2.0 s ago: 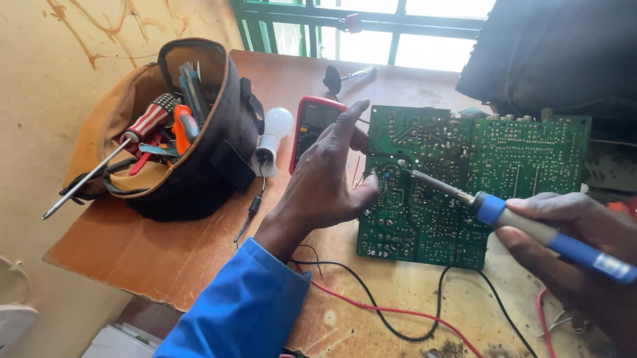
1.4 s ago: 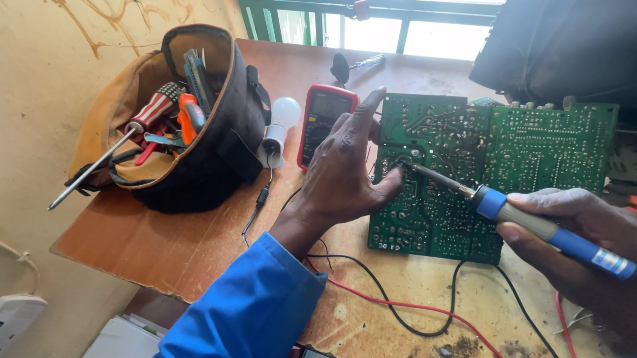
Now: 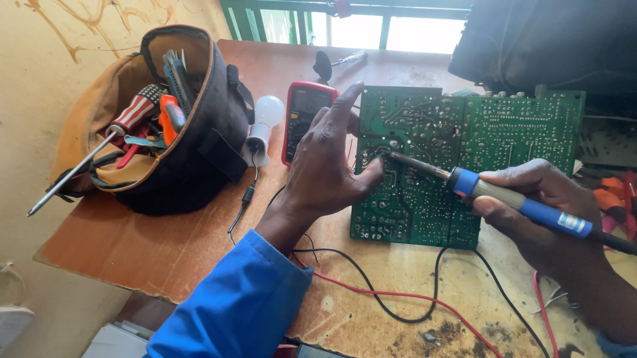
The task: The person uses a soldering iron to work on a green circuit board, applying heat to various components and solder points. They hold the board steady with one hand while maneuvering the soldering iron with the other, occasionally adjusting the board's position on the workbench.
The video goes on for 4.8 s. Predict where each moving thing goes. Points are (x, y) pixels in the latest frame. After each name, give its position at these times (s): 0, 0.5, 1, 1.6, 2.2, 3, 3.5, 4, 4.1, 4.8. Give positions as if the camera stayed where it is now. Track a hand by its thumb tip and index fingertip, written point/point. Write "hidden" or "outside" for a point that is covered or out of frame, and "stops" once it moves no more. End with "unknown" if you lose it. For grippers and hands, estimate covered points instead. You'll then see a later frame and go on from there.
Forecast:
left hand: (378, 161)/(362, 85) (381, 160)/(361, 88) (382, 158)/(370, 100) (382, 161)/(378, 80) (380, 159)/(380, 79) (371, 154)/(372, 153) (370, 153)/(372, 158) (368, 157)/(369, 166) stops

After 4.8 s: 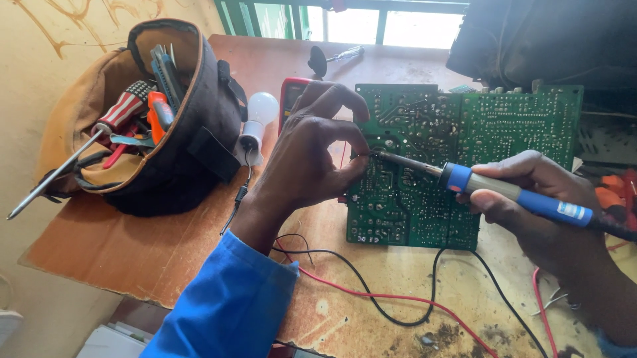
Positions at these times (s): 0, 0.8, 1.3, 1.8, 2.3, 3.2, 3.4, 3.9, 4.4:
blue and grey soldering iron: (479, 184) (479, 187) (484, 183) (478, 187) (479, 187) (490, 182) stops
left hand: (367, 156)/(361, 163) (367, 158)/(362, 162) (339, 144)/(328, 141) (336, 151)/(326, 150) (344, 148)/(344, 138) (332, 142)/(352, 106) stops
right hand: (476, 197)/(480, 176) (472, 201)/(480, 179) (479, 197)/(487, 175) (475, 202)/(483, 178) (475, 199)/(482, 178) (484, 194)/(494, 173) (488, 192)/(495, 173) (486, 196)/(492, 178) (492, 192)/(496, 175)

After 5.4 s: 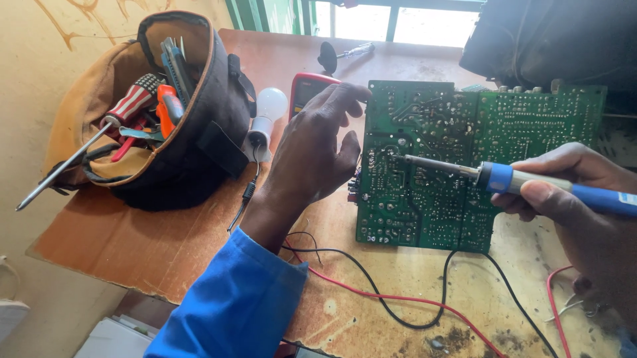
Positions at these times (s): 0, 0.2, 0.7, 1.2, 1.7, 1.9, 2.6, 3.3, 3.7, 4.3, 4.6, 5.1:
blue and grey soldering iron: (521, 182) (528, 179) (560, 109) (533, 176) (522, 187) (524, 187) (521, 187) (521, 189) (529, 187) (509, 190) (501, 191) (497, 195)
left hand: (344, 139)/(368, 104) (344, 139)/(368, 104) (343, 135)/(372, 105) (360, 128)/(382, 98) (360, 134)/(384, 93) (364, 131)/(383, 94) (365, 133)/(383, 94) (363, 133)/(383, 96) (363, 133)/(383, 96) (349, 136)/(384, 98) (350, 136)/(383, 94) (357, 134)/(383, 95)
right hand: (526, 185)/(516, 175) (538, 182)/(525, 173) (542, 117)/(570, 94) (536, 180)/(538, 157) (521, 193)/(526, 170) (525, 193)/(527, 173) (521, 195)/(528, 171) (523, 198)/(527, 173) (533, 194)/(535, 170) (508, 202)/(520, 175) (499, 205)/(510, 179) (498, 215)/(506, 186)

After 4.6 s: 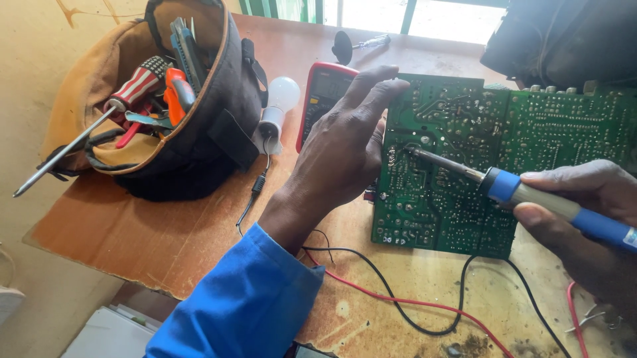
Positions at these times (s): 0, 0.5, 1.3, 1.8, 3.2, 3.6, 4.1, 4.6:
blue and grey soldering iron: (525, 196) (520, 200) (552, 180) (590, 156) outside outside outside outside
left hand: (369, 132)/(407, 88) (377, 130)/(407, 89) (368, 132)/(408, 93) (370, 133)/(410, 92) (386, 113)/(414, 88) (402, 57)/(424, 57) (414, 75)/(428, 81) (416, 79)/(429, 86)
right hand: (522, 211)/(534, 184) (520, 220)/(530, 191) (548, 189)/(565, 159) (584, 161)/(603, 133) outside outside outside outside

